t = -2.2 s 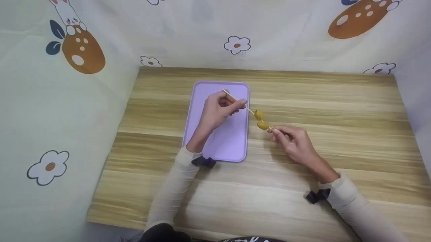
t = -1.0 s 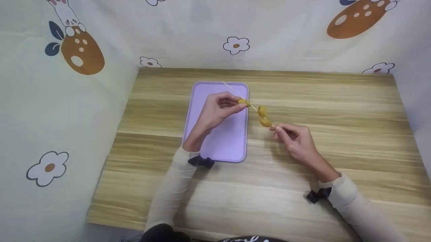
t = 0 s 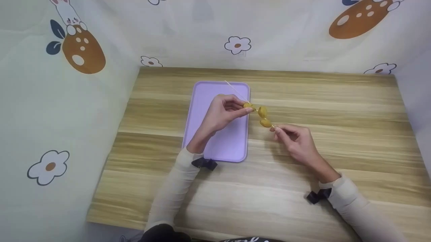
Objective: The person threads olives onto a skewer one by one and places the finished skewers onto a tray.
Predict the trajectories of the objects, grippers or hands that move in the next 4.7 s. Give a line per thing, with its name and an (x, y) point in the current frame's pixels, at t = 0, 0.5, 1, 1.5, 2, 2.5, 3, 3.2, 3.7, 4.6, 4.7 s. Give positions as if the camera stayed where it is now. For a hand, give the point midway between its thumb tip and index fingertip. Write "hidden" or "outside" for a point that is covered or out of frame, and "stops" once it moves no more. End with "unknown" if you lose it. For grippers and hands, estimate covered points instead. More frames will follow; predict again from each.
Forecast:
wooden skewer with olives: (254, 108) (254, 107) (255, 108) (252, 110) (252, 110) (251, 111) (246, 113) stops
green olive: hidden hidden hidden hidden (216, 106) (218, 95) (217, 91) stops
left hand: (246, 111) (247, 111) (248, 107) (219, 97) (216, 107) (217, 96) (216, 95) stops
right hand: (271, 133) (269, 134) (264, 139) stops

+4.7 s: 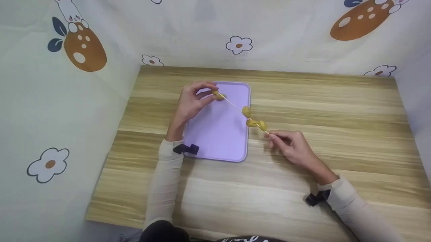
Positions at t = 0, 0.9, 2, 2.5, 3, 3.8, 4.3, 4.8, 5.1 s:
green olive: (246, 112) (247, 111) (250, 111) (251, 112) (251, 112) (254, 110) stops
green olive: (215, 92) (215, 88) (218, 91) (220, 94) (223, 94) (229, 95) (234, 98) (238, 99) (239, 100)
left hand: (214, 95) (213, 89) (215, 93) (217, 97) (221, 96) (227, 97) (232, 99) (236, 101) (238, 103)

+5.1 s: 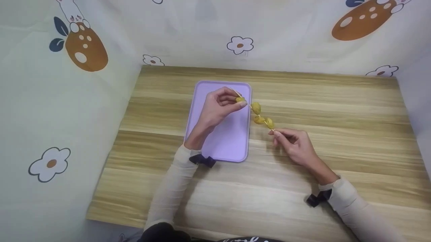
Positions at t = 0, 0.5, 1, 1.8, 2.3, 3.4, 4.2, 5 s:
green olive: hidden hidden hidden (223, 98) (223, 91) (222, 86) stops
left hand: (239, 103) (241, 104) (241, 102) (223, 101) (222, 91) (218, 86) stops

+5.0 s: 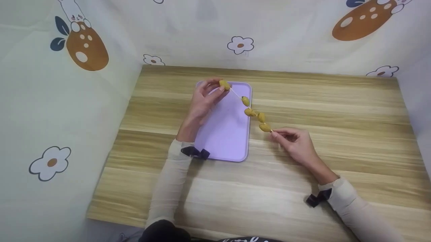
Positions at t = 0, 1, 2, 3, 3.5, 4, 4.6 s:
wooden skewer with olives: (251, 110) (254, 109) (256, 109) (257, 110) (254, 112) (242, 113) (230, 113)
green olive: (250, 112) (252, 111) (254, 109) (253, 110) (250, 112) (238, 112) (227, 106)
green olive: (246, 101) (250, 99) (252, 97) (251, 97) (251, 99) (240, 98) (231, 98)
green olive: (225, 85) (232, 87) (238, 89) (240, 91) (241, 91) (231, 89) (225, 92)
left hand: (221, 87) (228, 90) (234, 93) (236, 94) (237, 92) (225, 85) (194, 93)
right hand: (270, 136) (270, 136) (271, 134) (269, 136) (261, 143) (247, 147) (229, 135)

